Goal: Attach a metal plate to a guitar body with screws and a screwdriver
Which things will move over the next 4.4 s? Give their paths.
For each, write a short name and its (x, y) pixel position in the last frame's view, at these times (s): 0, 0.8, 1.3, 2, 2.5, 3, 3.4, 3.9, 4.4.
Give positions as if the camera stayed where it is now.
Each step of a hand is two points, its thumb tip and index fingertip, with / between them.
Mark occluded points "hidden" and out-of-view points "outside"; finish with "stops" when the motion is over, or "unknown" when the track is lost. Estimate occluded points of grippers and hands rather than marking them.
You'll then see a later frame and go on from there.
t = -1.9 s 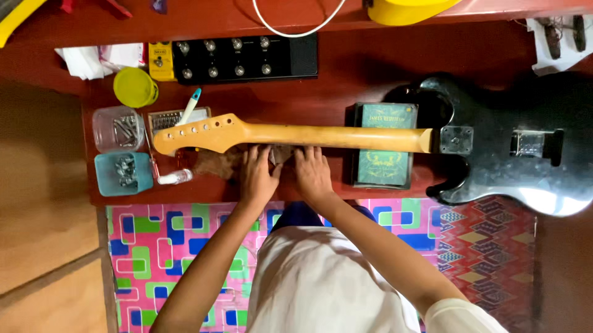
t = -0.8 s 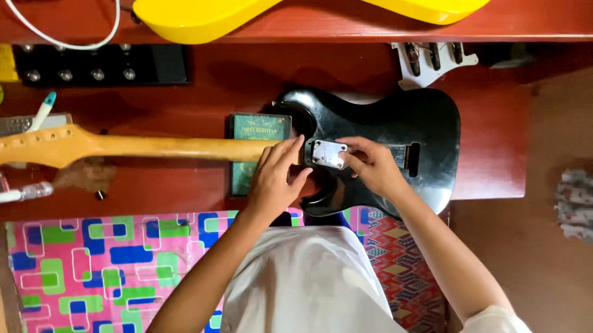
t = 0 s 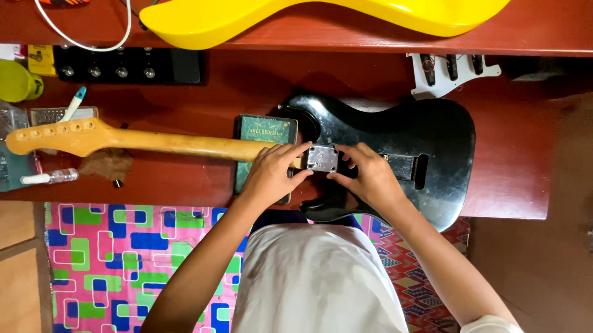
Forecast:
left hand: (307, 174)/(310, 145) (307, 173)/(311, 145) (307, 174)/(312, 145) (306, 173)/(310, 145) (306, 173)/(310, 145) (307, 174)/(309, 145) (242, 185)/(256, 169) (86, 203)/(103, 200) (22, 228)/(39, 211)
right hand: (333, 177)/(336, 148) (336, 176)/(337, 148) (335, 176)/(339, 150) (335, 175)/(341, 150) (334, 175)/(339, 150) (334, 176)/(340, 149) (289, 201)/(288, 186) (102, 208)/(106, 195) (73, 218)/(71, 208)

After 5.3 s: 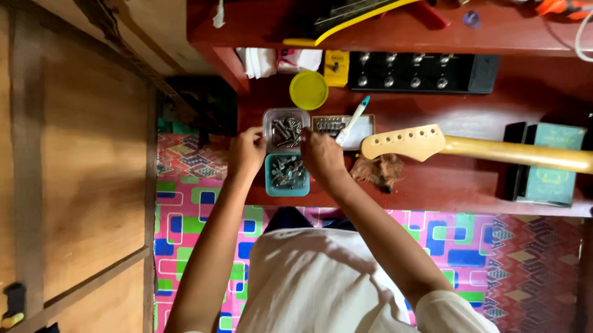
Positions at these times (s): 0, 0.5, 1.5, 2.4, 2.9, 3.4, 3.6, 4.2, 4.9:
clear plastic tub of screws: (286, 130) (285, 123) (398, 225) (466, 184) (477, 184) stops
red-handled screwdriver: (314, 165) (314, 165) (314, 165) (314, 165) (314, 165) (314, 165) (314, 162) (311, 178) (324, 263)
long metal screw: hidden hidden hidden hidden hidden hidden hidden (516, 204) (535, 204)
left hand: (264, 138)/(263, 130) (262, 134)/(261, 125) (373, 240)/(370, 237) (446, 194)/(442, 186) (389, 217)/(385, 218) (326, 195)/(323, 199) (326, 186)/(318, 190) (316, 194)/(312, 192) (324, 273)/(317, 282)
right hand: (301, 144)/(302, 142) (307, 138)/(304, 134) (428, 245)/(414, 225) (481, 197)/(490, 191) (489, 191)/(498, 188) (490, 191)/(499, 191) (493, 192)/(501, 192) (503, 207)/(509, 208) (525, 204)/(521, 202)

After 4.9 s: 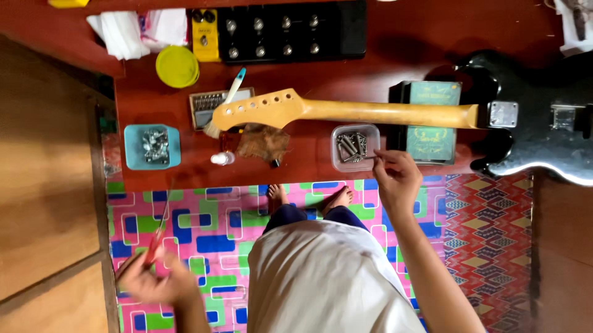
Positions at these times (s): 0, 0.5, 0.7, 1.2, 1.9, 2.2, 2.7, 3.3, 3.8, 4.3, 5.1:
red-handled screwdriver: (158, 236) (410, 169) (494, 152) (502, 132) (534, 126) outside outside outside outside outside outside
long metal screw: (371, 156) (516, 161) (575, 134) (578, 106) (566, 105) outside (566, 112) (537, 118) (536, 119) (540, 118) hidden
left hand: (154, 245)/(141, 254) (426, 175)/(426, 154) (521, 149)/(518, 138) (512, 127)/(516, 119) (542, 126)/(550, 111) outside (569, 127)/(571, 110) (535, 121)/(542, 116) (536, 119)/(538, 119) (538, 119)/(543, 117) outside
right hand: (379, 160)/(375, 157) (514, 164)/(519, 164) (562, 141)/(575, 136) (544, 118)/(552, 114) (532, 123)/(546, 108) (588, 136)/(583, 130) outside outside outside outside outside

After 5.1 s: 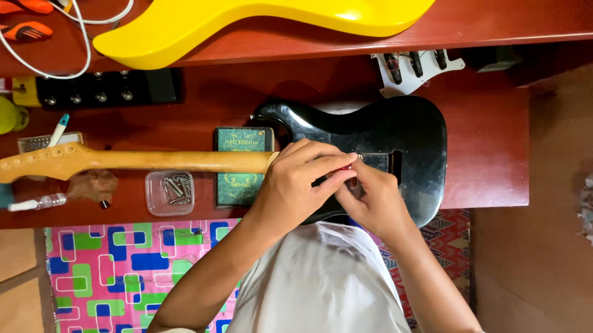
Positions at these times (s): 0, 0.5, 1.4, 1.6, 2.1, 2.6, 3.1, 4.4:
red-handled screwdriver: (345, 169) (336, 163) (341, 168) (342, 166) (341, 168) (338, 172) (337, 167) (331, 171)
left hand: (351, 169)/(356, 159) (344, 166)/(353, 152) (354, 177)/(362, 158) (348, 172)/(355, 156) (346, 175)/(347, 163) (338, 180)/(335, 164) (336, 173)/(339, 165) (335, 172)/(332, 164)
right hand: (336, 179)/(341, 184) (331, 163)/(337, 164) (336, 168)/(342, 165) (338, 172)/(342, 162) (336, 180)/(352, 149) (350, 174)/(343, 169) (349, 171)/(349, 164) (342, 176)/(343, 168)

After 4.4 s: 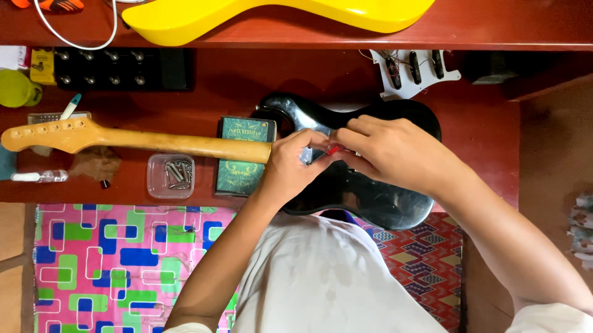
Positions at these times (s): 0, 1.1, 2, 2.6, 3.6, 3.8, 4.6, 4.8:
right hand: (344, 155)/(345, 148) (335, 153)/(340, 143) (336, 165)/(346, 150) (330, 150)/(346, 143) (337, 153)/(346, 149) (337, 152)/(347, 149) (331, 151)/(350, 149) (331, 155)/(343, 142)

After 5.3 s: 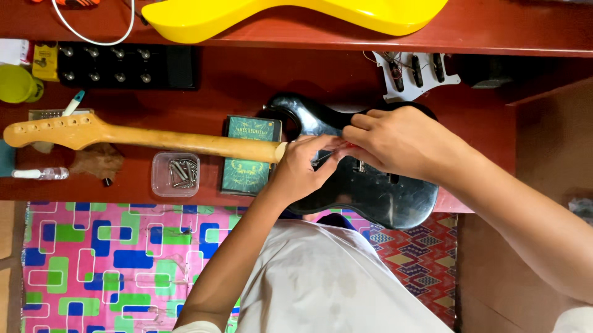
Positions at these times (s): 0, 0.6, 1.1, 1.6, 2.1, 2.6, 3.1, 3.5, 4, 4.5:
red-handled screwdriver: (345, 146) (347, 143) (340, 144) (347, 149) (342, 149) (336, 149) stops
left hand: (344, 154)/(348, 144) (341, 152)/(344, 142) (342, 152)/(338, 142) (347, 161)/(347, 149) (341, 157)/(343, 152) (336, 158)/(338, 148) (340, 159)/(341, 150) (337, 160)/(340, 144) (340, 166)/(341, 157) (341, 159)/(334, 152)
right hand: (348, 150)/(362, 144) (349, 149)/(358, 140) (342, 157)/(352, 140) (344, 155)/(368, 152) (347, 154)/(358, 146) (346, 154)/(354, 149) (342, 161)/(350, 152) (340, 152)/(348, 146) (339, 158)/(351, 151) (343, 156)/(350, 150)

